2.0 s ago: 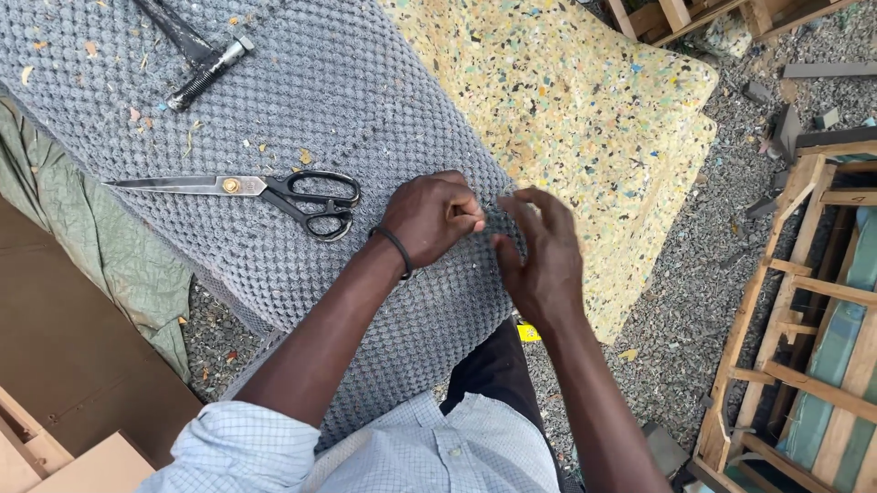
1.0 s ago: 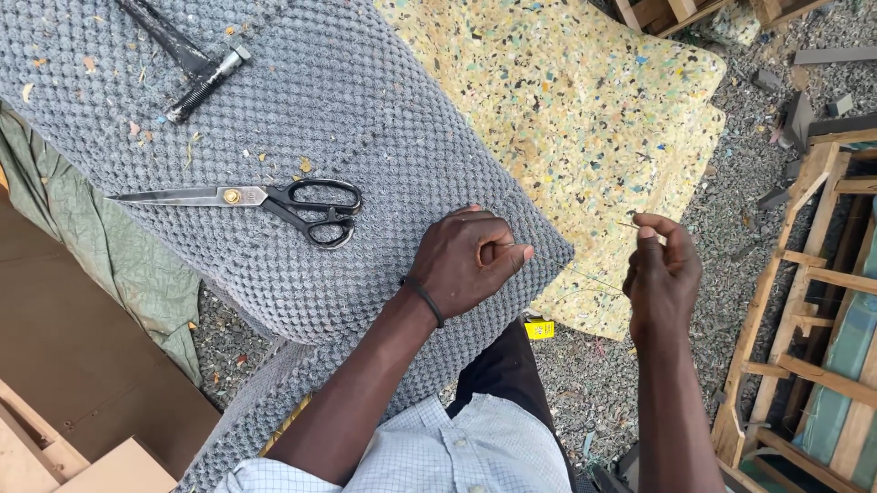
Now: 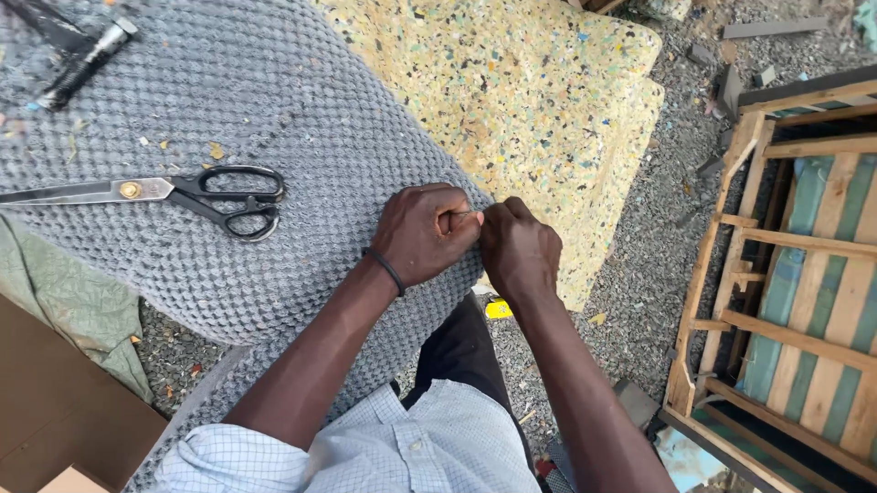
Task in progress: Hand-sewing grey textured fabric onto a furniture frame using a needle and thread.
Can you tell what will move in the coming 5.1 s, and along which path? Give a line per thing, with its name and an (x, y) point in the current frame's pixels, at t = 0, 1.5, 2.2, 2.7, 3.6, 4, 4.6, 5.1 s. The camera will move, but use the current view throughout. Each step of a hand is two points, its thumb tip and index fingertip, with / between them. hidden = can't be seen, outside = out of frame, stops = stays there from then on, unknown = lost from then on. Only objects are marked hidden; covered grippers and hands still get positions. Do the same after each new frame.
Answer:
strand of gold thread: (460, 215) (451, 197) (421, 223) (417, 221) (453, 214) (450, 217) (456, 207) (448, 201)
left hand: (482, 212)/(453, 232) (415, 191)/(392, 226) (413, 248)/(394, 261) (411, 247)/(392, 261) (489, 247)/(474, 262) (501, 258)/(477, 275) (435, 221)/(430, 198) (435, 216)/(427, 188)
right hand: (477, 219)/(489, 229) (683, 118)/(685, 126) (462, 173)/(459, 171) (462, 162)/(467, 153) (449, 178)/(454, 176) (435, 187)/(441, 181) (473, 155)/(479, 156) (467, 172)/(468, 173)

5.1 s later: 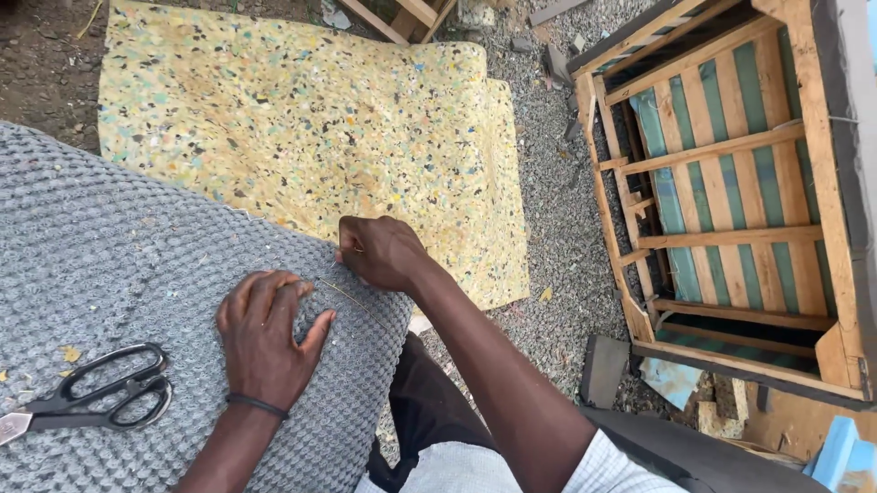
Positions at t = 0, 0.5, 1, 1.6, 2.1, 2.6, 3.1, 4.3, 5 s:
curved metal needle: hidden hidden (310, 272) (252, 350) (493, 257) (425, 273) (309, 283) (304, 278) (354, 271)
strand of gold thread: (337, 290) (325, 292) (312, 294) (350, 321) (392, 350) (261, 363) (264, 365) (292, 320) hidden
left hand: (329, 311)/(309, 291) (322, 314)/(301, 293) (304, 312)/(296, 299) (236, 335)/(261, 333) (296, 369)/(251, 407) (224, 391)/(197, 438) (221, 413)/(198, 450) (350, 432)/(331, 414) (253, 358)/(251, 374)
right hand: (342, 258)/(345, 257) (335, 255)/(341, 261) (308, 265)/(318, 259) (259, 362)/(254, 365) (515, 258)/(508, 273) (416, 273)/(412, 266) (314, 279)/(314, 281) (306, 271)/(323, 268) (256, 378)/(250, 364)

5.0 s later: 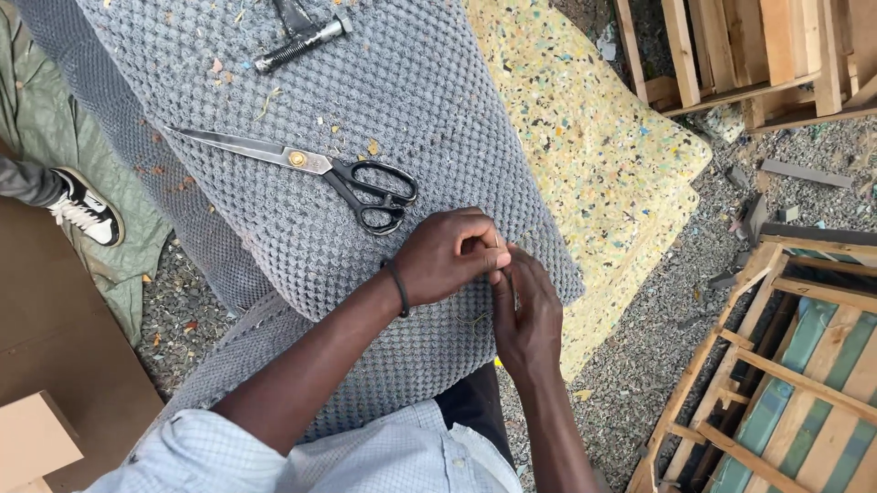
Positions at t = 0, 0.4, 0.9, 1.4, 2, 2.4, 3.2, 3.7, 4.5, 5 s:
curved metal needle: (630, 254) (703, 278) (582, 260) (530, 238) hidden hidden hidden hidden (536, 236) hidden
strand of gold thread: hidden hidden (464, 289) (498, 285) (534, 284) (558, 283) (550, 286) stops
left hand: (509, 255)/(494, 264) (552, 342)/(500, 328) (448, 302)/(418, 317) (489, 323)/(460, 323) (597, 384)/(586, 366) (493, 325)/(495, 272) (499, 319)/(501, 258) (498, 310)/(503, 261) (499, 305)/(501, 267) (499, 303)/(500, 261)
right hand: (493, 270)/(491, 257) (718, 301)/(693, 300) (570, 260)/(569, 258) (539, 237)/(547, 237) (534, 240)/(537, 238) (537, 234)/(542, 235) (529, 236)/(536, 239) (523, 238)/(532, 242) (551, 231)/(553, 232) (530, 237)/(535, 239)

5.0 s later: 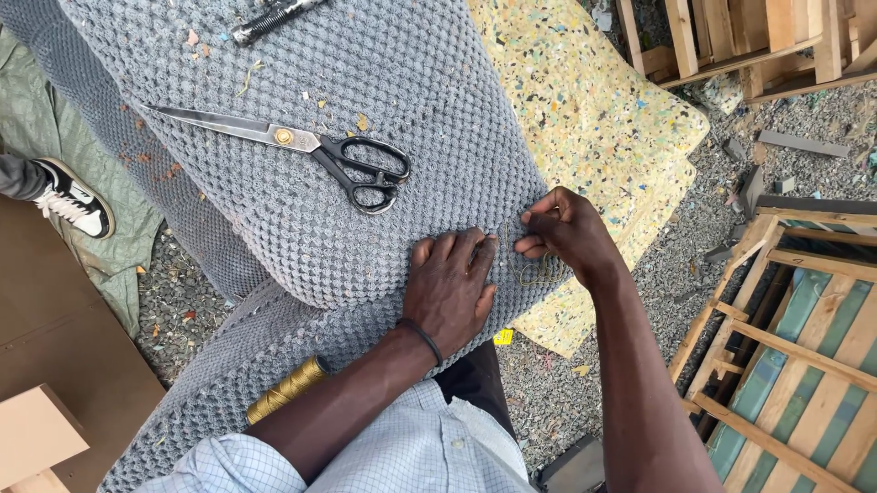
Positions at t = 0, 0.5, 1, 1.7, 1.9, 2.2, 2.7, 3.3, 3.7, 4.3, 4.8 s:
curved metal needle: hidden hidden hidden (535, 202) (580, 207) (663, 217) (866, 240) (516, 218) (515, 220) (502, 229) (513, 224)
strand of gold thread: (543, 270) (542, 268) hidden hidden hidden hidden hidden (466, 249) (468, 254) (475, 249) (476, 247)
left hand: (494, 281)/(494, 239) (495, 280)/(494, 239) (496, 280)/(495, 240) (491, 236)/(486, 240) (478, 233)/(472, 235) (457, 257)/(460, 266) (545, 290)/(499, 296) (427, 274)/(385, 289) (426, 276)/(389, 283) (457, 274)/(433, 288) (512, 386)/(506, 346)
right hand: (523, 213)/(529, 216) (533, 209)/(539, 212) (520, 217)/(525, 221) (516, 199)/(533, 190) (483, 250)/(486, 229) (460, 273)/(463, 280) outside/(852, 263) (526, 217)/(524, 222) (532, 218)/(527, 221) (508, 220)/(518, 222) (518, 226)/(531, 226)

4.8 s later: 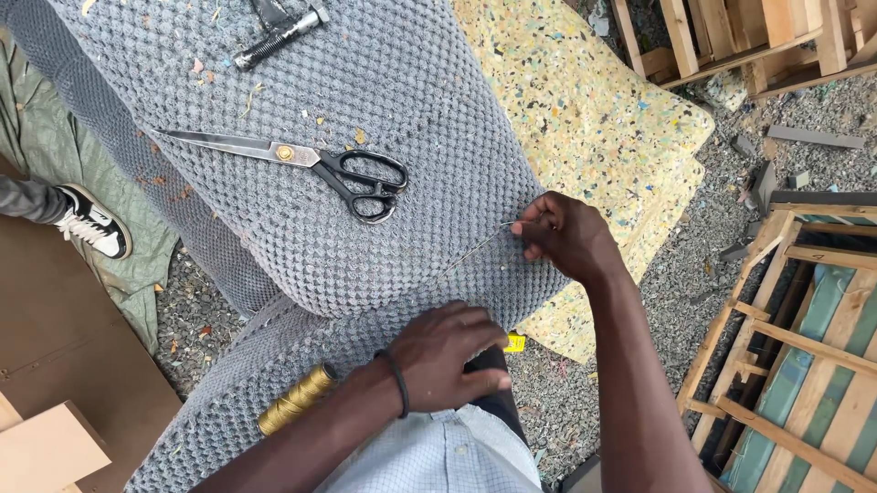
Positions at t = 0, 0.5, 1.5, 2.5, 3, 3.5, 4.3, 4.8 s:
curved metal needle: (508, 226) (495, 227) (623, 287) hidden hidden hidden (794, 207) (487, 241)
strand of gold thread: (473, 251) (473, 305) (500, 267) (478, 268) (489, 300) (462, 309) (614, 282) (438, 272)
left hand: (511, 385)/(504, 346) (473, 247)/(472, 244) (457, 240)/(426, 263) (463, 300)/(434, 305) (466, 276)/(467, 266) (468, 264)/(460, 264) (483, 267)/(448, 284) (399, 287)/(361, 300)
right hand: (513, 228)/(526, 228) (507, 211)/(513, 207) (634, 297)/(621, 283) (496, 241)/(501, 242) (489, 245)/(498, 244) (483, 218)/(497, 236) (829, 224)/(795, 241) (502, 237)/(498, 244)

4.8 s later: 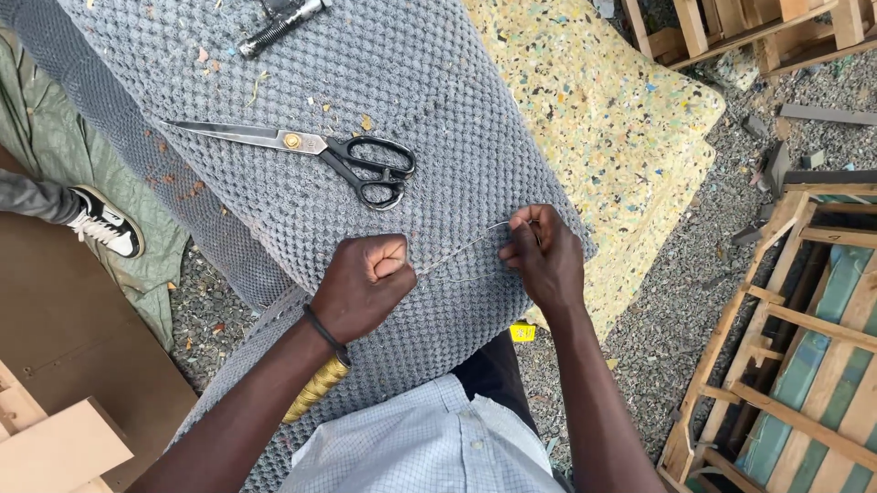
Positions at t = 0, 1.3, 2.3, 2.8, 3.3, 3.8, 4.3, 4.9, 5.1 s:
curved metal needle: (499, 223) (495, 224) (527, 232) (544, 236) (490, 233) hidden hidden hidden hidden
strand of gold thread: (451, 255) (471, 246) (570, 287) (468, 286) (474, 287) (478, 286) (495, 266) hidden hidden
left hand: (412, 271)/(375, 284) (451, 254)/(454, 237) (486, 268)/(435, 281) (448, 287)/(425, 300) (447, 285)/(422, 294) (449, 284)/(422, 295) (458, 284)/(471, 268) (462, 293)/(460, 262) (442, 279)/(455, 264)
right hand: (514, 218)/(510, 226) (506, 218)/(511, 225) (715, 244)/(693, 251) (535, 230)/(531, 233) (496, 231)/(505, 229) (488, 238)/(492, 238) (504, 231)/(518, 230) (503, 237)/(495, 219) (493, 255)/(476, 242)

